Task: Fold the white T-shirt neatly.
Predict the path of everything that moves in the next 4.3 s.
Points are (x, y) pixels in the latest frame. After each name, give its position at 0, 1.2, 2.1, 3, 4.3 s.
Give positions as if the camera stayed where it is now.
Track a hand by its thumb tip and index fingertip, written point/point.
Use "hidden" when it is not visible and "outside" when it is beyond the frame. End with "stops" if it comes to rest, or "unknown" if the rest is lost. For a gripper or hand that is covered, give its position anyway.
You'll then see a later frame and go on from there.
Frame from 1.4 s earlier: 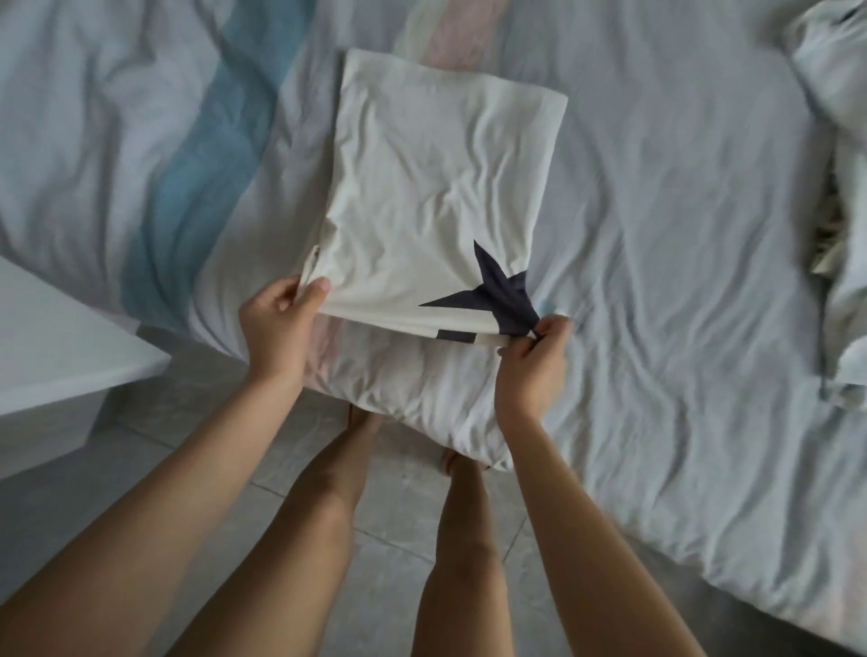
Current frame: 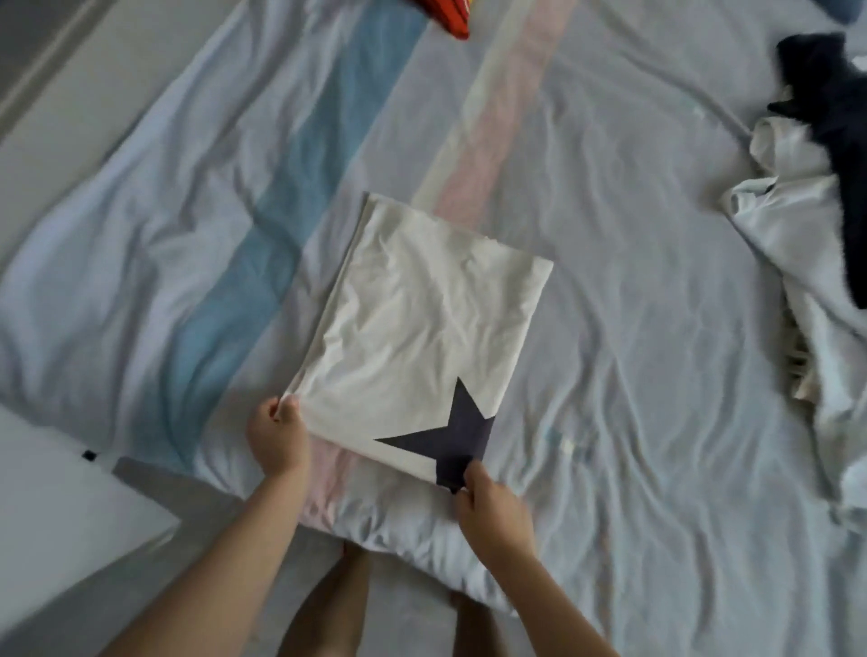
white T-shirt with dark star: (420, 339) (398, 346) (407, 323) (427, 331) (362, 232)
left hand: (290, 397)/(295, 412) (312, 394)/(297, 364) (434, 423)/(408, 373) (340, 384)/(320, 396) (232, 290)/(212, 279)
right hand: (462, 484)/(471, 486) (355, 242)/(355, 214) (528, 293)/(536, 252) (451, 444)/(485, 411) (404, 358)/(406, 341)

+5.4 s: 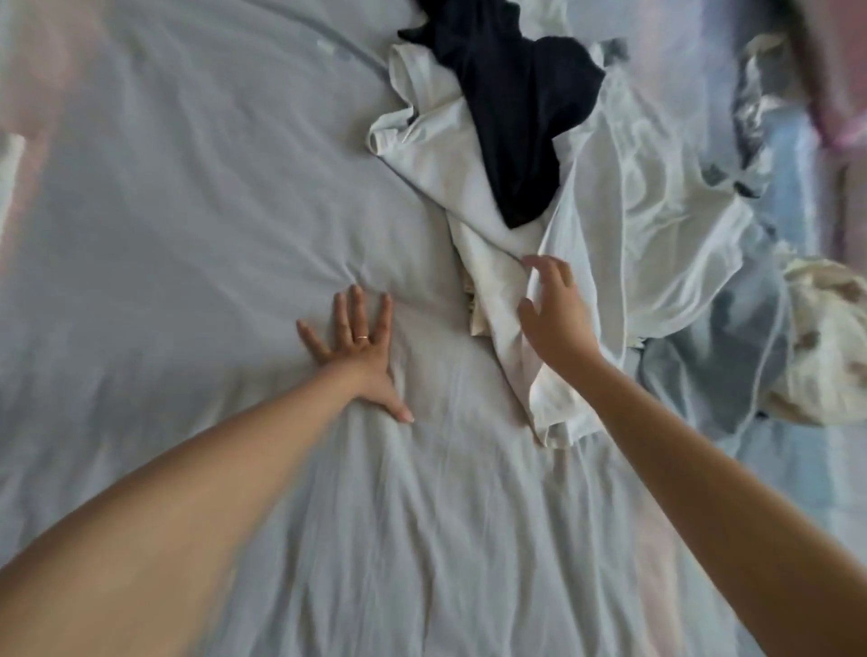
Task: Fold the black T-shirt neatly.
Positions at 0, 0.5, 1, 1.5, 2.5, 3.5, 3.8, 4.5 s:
black T-shirt: (512, 95) (511, 114) (311, 654) hidden hidden hidden hidden hidden
left hand: (413, 423)/(379, 294) (414, 411)/(385, 286) (245, 493)/(284, 459) unknown
right hand: (524, 292)/(525, 249) (477, 261)/(474, 259) (515, 418)/(485, 344) unknown

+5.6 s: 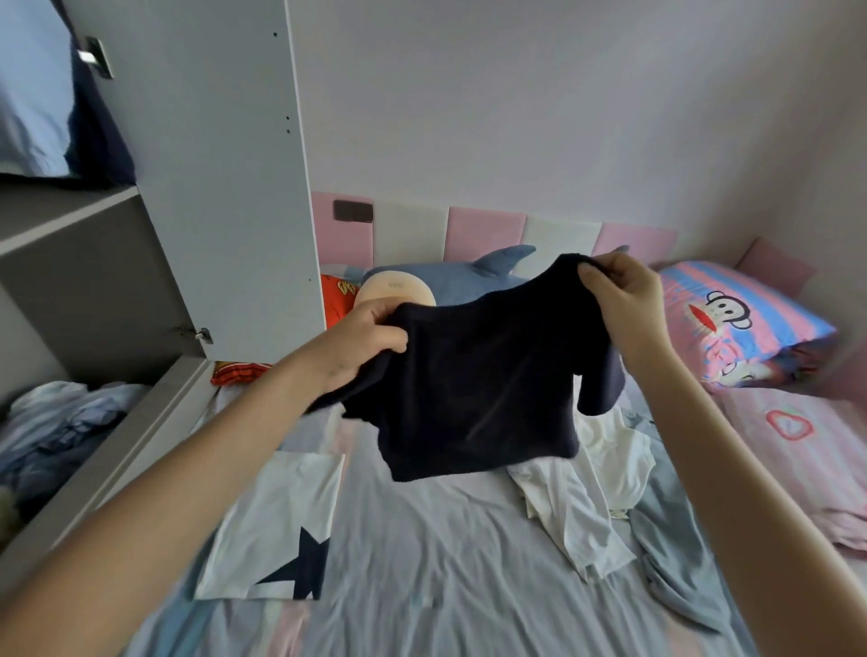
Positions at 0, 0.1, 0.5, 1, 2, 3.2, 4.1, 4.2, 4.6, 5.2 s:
black T-shirt: (481, 379) (479, 362) (486, 387) (473, 440) (493, 394) (434, 600) (434, 589) stops
left hand: (400, 342)/(432, 324) (395, 326)/(429, 313) (387, 354)/(372, 358) (381, 329)/(374, 333) (381, 330)/(390, 327) (378, 547)/(376, 519) (423, 503)/(426, 489) (427, 505)/(428, 487) (429, 504)/(424, 490) (431, 503)/(424, 495)
right hand: (585, 267)/(581, 268) (592, 267)/(589, 270) (593, 260)/(591, 262) (563, 358)/(591, 384) (620, 392)/(615, 374) (488, 542)/(505, 533) (463, 506)/(464, 490) (454, 506)/(457, 487) (464, 496)/(468, 493) (466, 499)/(473, 495)

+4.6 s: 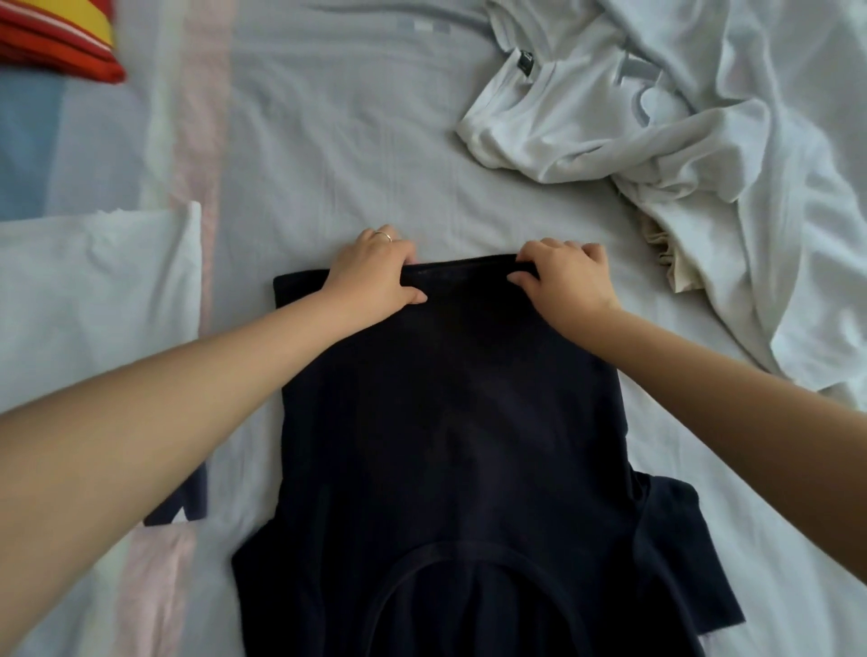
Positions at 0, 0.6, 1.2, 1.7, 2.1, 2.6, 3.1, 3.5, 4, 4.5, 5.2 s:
black T-shirt: (454, 461) (456, 458) (453, 458) (453, 455) (460, 452) (451, 449) (444, 448) (444, 448) (439, 440) (458, 463) (447, 460)
left hand: (427, 291)/(412, 260) (431, 288)/(414, 271) (426, 273)/(405, 276) (398, 266)/(390, 244) (332, 316)/(321, 265) (306, 281)/(280, 263) (349, 334)/(339, 281) (352, 354)/(329, 294) (462, 546)/(467, 465) (642, 583)/(669, 582) (530, 554)/(527, 539)
right hand: (513, 262)/(519, 253) (518, 267)/(532, 253) (553, 260)/(586, 255) (583, 237)/(610, 219) (515, 300)/(522, 248) (464, 313)/(471, 261) (432, 362)/(425, 306) (528, 373)/(538, 316) (662, 501)/(682, 501) (691, 532)/(707, 482) (586, 478)/(567, 443)

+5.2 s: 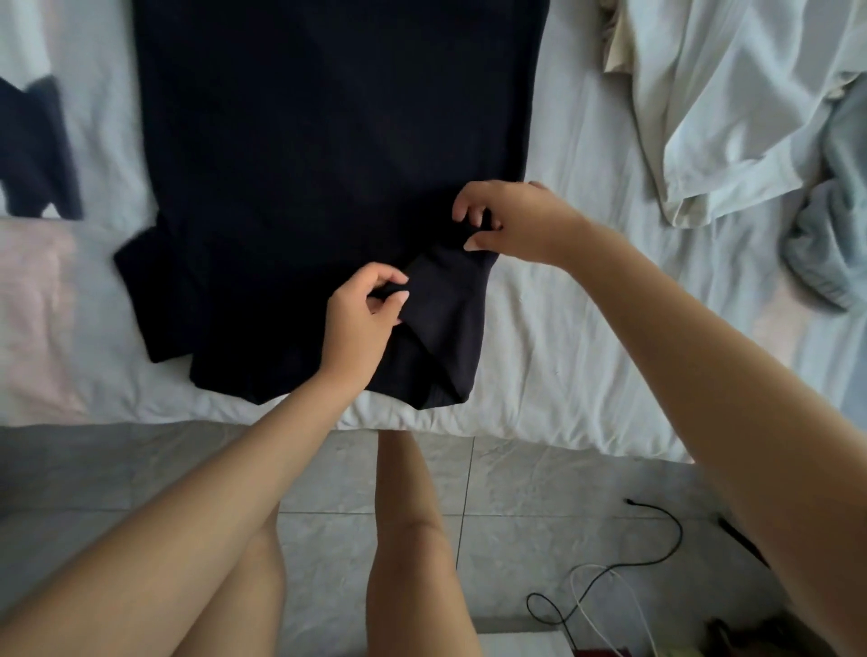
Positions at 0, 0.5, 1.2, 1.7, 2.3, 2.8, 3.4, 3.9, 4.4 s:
black T-shirt: (332, 183) (332, 182) (338, 189) (334, 173) (309, 165) (317, 170) (329, 169) (336, 172) (336, 174)
left hand: (403, 292)/(403, 279) (387, 276)/(376, 257) (471, 369)/(407, 261) (434, 378)/(401, 258) (148, 273)/(151, 280) (109, 245)/(103, 225) (209, 228)/(243, 202) (222, 219)/(239, 202) (231, 194)/(226, 192)
right hand: (466, 240)/(459, 209) (475, 223)/(474, 211) (457, 250)/(484, 186) (427, 322)/(449, 269) (229, 305)/(221, 256) (218, 318)/(185, 251) (275, 285)/(295, 257) (290, 275)/(301, 274) (304, 274)/(309, 283)

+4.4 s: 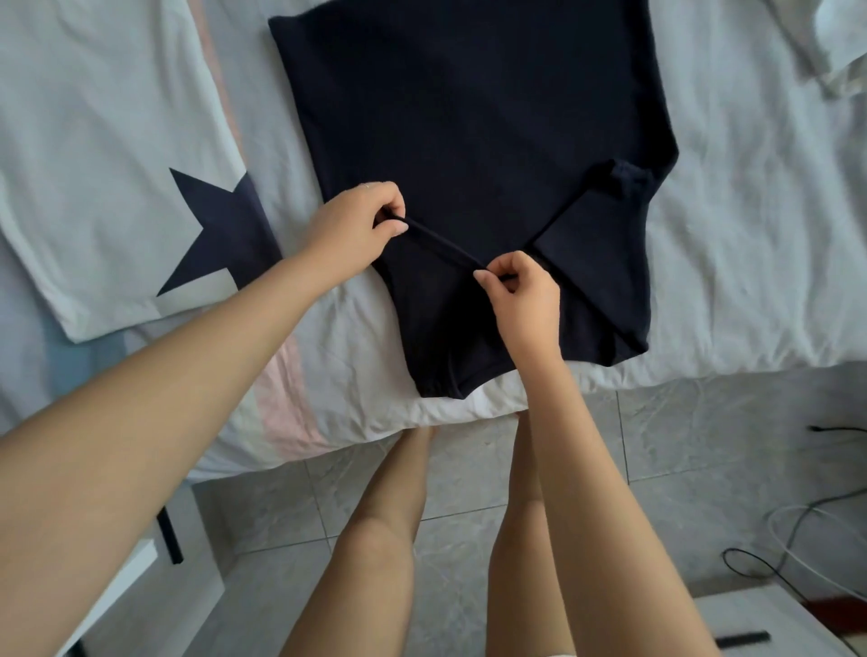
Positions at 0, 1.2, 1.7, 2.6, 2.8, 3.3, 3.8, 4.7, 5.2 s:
black T-shirt: (488, 169) (487, 170) (485, 168) (507, 245) (495, 215) (492, 193) (496, 191) (496, 186) (492, 177)
left hand: (401, 220)/(398, 219) (443, 321)/(419, 220) (427, 395)/(458, 338) (451, 367)/(449, 357) (383, 214)/(398, 210) (374, 131)/(359, 115) (370, 109)/(354, 107) (393, 184)/(358, 113) (396, 237)/(316, 189)
right hand: (481, 269)/(487, 276) (435, 301)/(452, 241) (632, 360)/(610, 300) (647, 331)/(651, 334) (648, 182)/(615, 159) (612, 65)/(607, 87) (621, 63)/(625, 86) (621, 87)/(642, 70) (632, 198)/(652, 200)

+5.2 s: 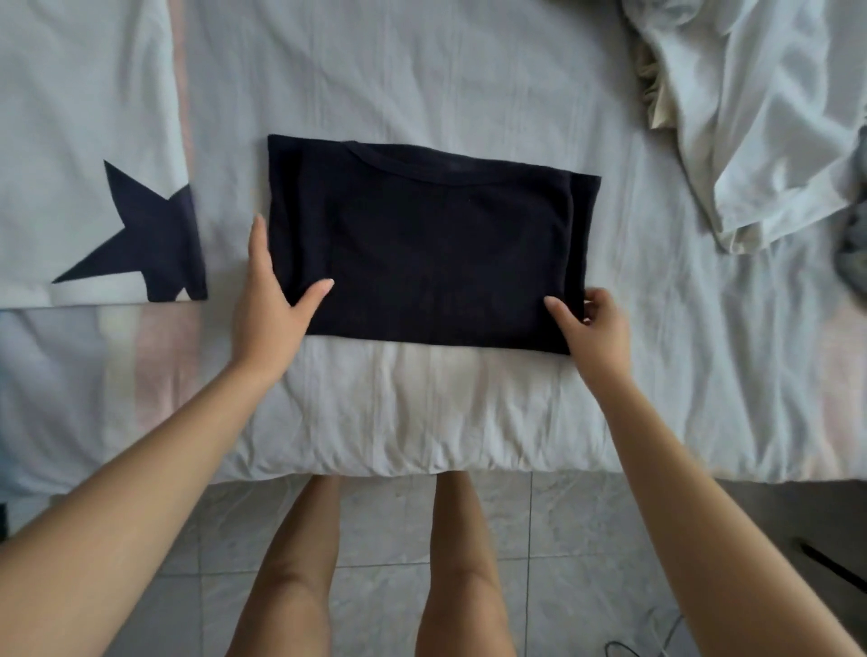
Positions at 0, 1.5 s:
black T-shirt: (431, 247) (343, 244)
left hand: (326, 280)/(254, 218) (291, 302)/(279, 305)
right hand: (550, 295)/(568, 300) (277, 147)/(287, 136)

